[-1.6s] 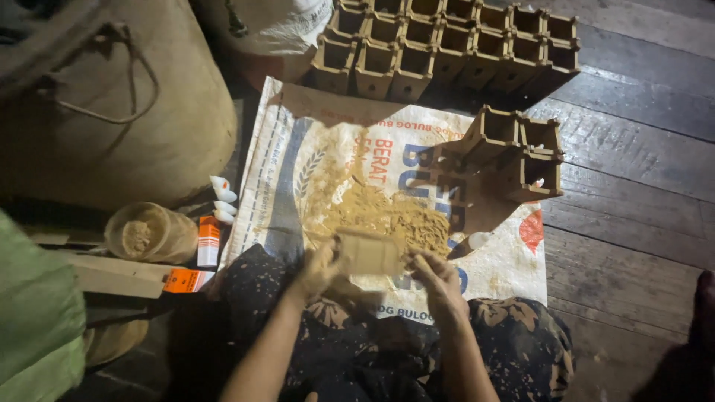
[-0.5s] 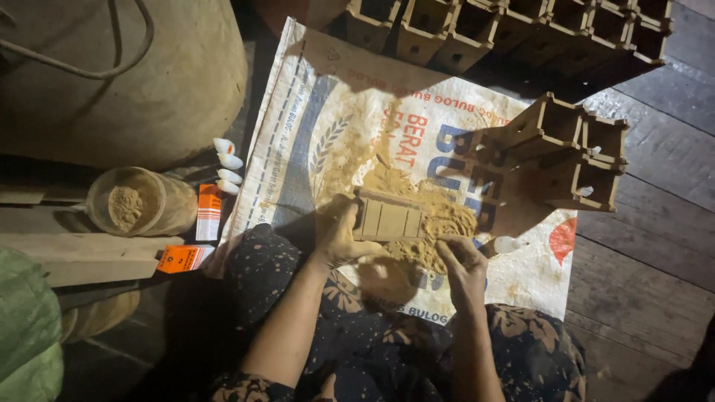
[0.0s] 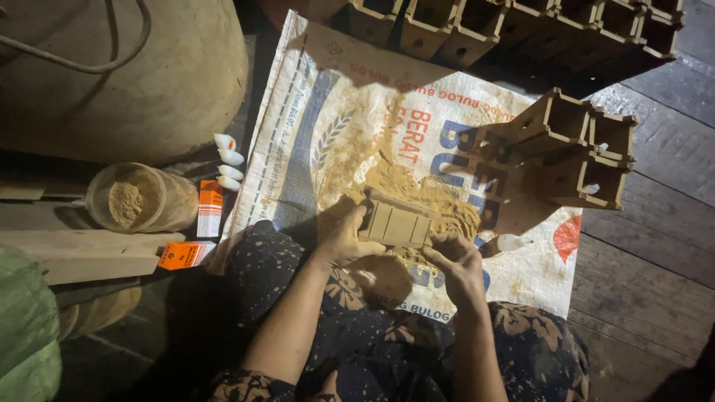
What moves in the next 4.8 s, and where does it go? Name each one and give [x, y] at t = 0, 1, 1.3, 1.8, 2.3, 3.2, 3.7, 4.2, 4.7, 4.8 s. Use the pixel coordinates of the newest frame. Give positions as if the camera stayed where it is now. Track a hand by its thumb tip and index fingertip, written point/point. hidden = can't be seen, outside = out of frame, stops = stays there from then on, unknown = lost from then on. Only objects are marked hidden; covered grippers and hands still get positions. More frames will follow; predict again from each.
left hand: [389, 253]/[379, 221] [385, 255]/[386, 227] [381, 253]/[381, 227] [382, 255]/[383, 228] [388, 252]/[385, 224] [378, 257]/[380, 230] [389, 257]/[391, 225] [385, 254]/[386, 225] [395, 239]/[384, 214] [389, 245]/[383, 214]
right hand: [420, 250]/[432, 237] [420, 252]/[435, 237] [430, 249]/[441, 237] [423, 249]/[442, 238] [442, 252]/[447, 244] [419, 257]/[435, 250] [422, 253]/[440, 244] [411, 247]/[441, 245] [441, 252]/[447, 253] [447, 251]/[450, 252]

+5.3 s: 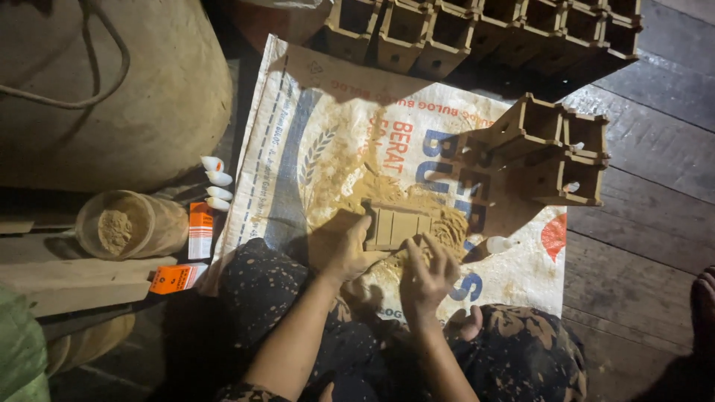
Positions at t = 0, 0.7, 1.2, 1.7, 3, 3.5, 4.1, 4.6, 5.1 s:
left hand: [386, 258]/[381, 229] [376, 256]/[379, 230] [383, 253]/[384, 232] [387, 253]/[386, 228] [386, 253]/[385, 226] [391, 253]/[386, 225] [363, 257]/[378, 236] stops
right hand: [404, 247]/[407, 242] [386, 259]/[393, 246] [392, 260]/[395, 248] [432, 259]/[434, 259] [437, 249]/[439, 242] [433, 252]/[436, 254] [374, 262]/[375, 244] [381, 264]/[375, 246] [395, 262]/[390, 239]

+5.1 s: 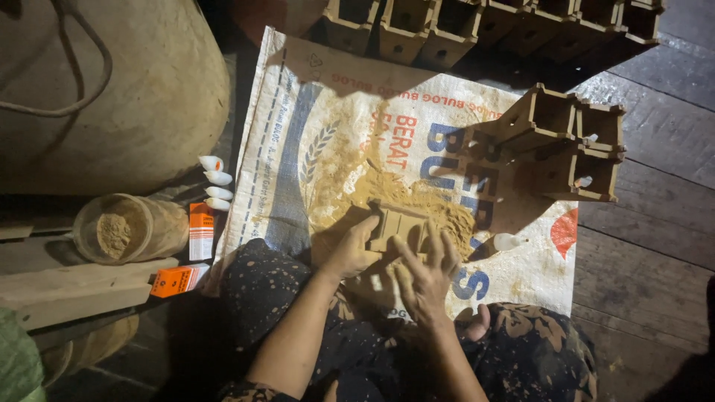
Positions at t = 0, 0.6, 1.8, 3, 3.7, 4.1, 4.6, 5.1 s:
left hand: [372, 255]/[380, 238] [369, 257]/[381, 234] [379, 262]/[393, 228] [387, 259]/[390, 225] [372, 264]/[382, 229] [371, 263]/[385, 231] [384, 265]/[391, 227] [378, 263]/[391, 224]
right hand: [398, 264]/[394, 239] [385, 270]/[382, 245] [394, 268]/[393, 248] [441, 255]/[442, 251] [425, 263]/[434, 253] [431, 259]/[441, 248] [438, 252]/[445, 243] [430, 256]/[446, 237]

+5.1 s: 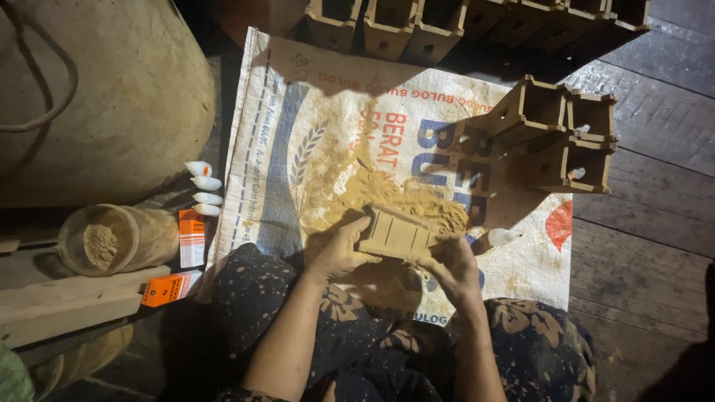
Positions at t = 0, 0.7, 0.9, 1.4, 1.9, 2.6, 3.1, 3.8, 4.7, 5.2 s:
right hand: [421, 255]/[437, 235] [440, 259]/[442, 252] [423, 262]/[427, 258] [419, 251]/[433, 245] [418, 250]/[436, 238] [426, 252]/[432, 251] [413, 254]/[428, 244] [411, 262]/[429, 241] [419, 247]/[438, 232] [437, 254]/[438, 255]

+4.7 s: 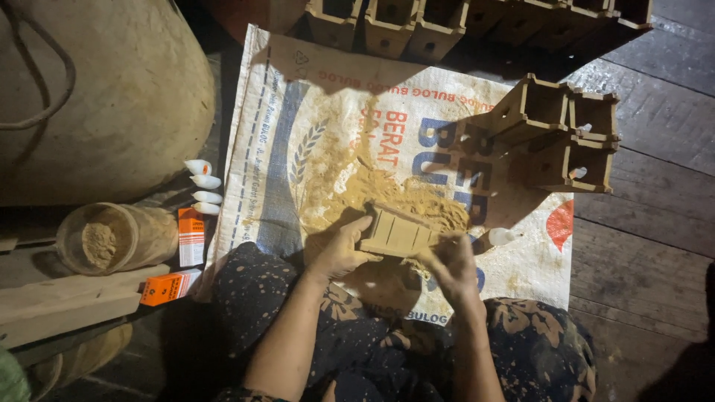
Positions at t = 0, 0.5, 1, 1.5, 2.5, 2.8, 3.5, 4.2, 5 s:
small grooved wooden box: [398, 233] [394, 228] [398, 234] [398, 234] [390, 220] [388, 217] [384, 216] [388, 216] [392, 216]
small white glue bottle: [502, 236] [502, 236] [502, 236] [502, 236] [502, 236] [502, 236] [476, 246] [377, 267] [374, 267]
left hand: [372, 262]/[377, 220] [379, 259]/[376, 220] [372, 260]/[376, 225] [374, 262]/[377, 222] [379, 249]/[379, 212] [381, 247]/[378, 213] [379, 249]/[363, 210] [362, 246]/[360, 207] [357, 249]/[361, 208]
right hand: [421, 247]/[440, 232] [438, 254]/[440, 255] [414, 258]/[426, 252] [418, 250]/[434, 238] [402, 264]/[410, 253] [439, 257]/[444, 256] [465, 248]/[472, 244] [379, 272]/[383, 256] [377, 271]/[378, 256]

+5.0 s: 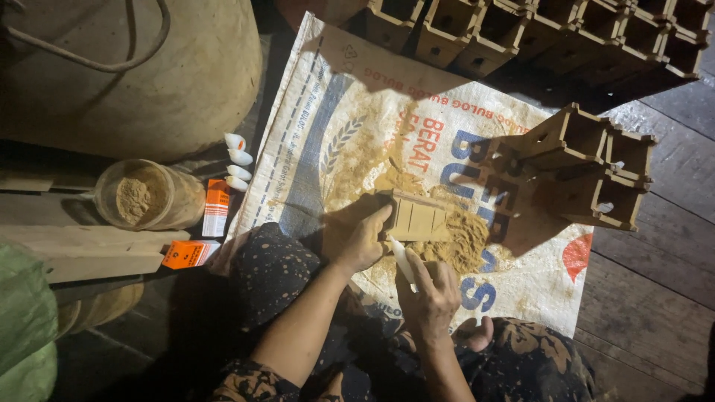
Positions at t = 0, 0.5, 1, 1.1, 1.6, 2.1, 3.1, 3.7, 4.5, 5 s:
small white glue bottle: [403, 261] [402, 261] [402, 261] [402, 261] [403, 262] [407, 264] [403, 263] [408, 264] [415, 265] [421, 264]
left hand: [381, 245]/[390, 207] [390, 248]/[391, 207] [386, 248]/[392, 208] [388, 249]/[392, 207] [389, 248]/[393, 207] [391, 246]/[392, 208] [387, 246]/[393, 207] [396, 248]/[392, 209] [397, 247]/[392, 209] [408, 253]/[390, 208]
right hand: [404, 266]/[409, 251] [402, 264]/[409, 251] [403, 264]/[408, 253] [402, 264]/[408, 253] [403, 264]/[407, 254] [405, 265]/[412, 252] [403, 265]/[409, 253] [407, 265]/[415, 252] [415, 266]/[423, 255] [422, 265]/[429, 254]

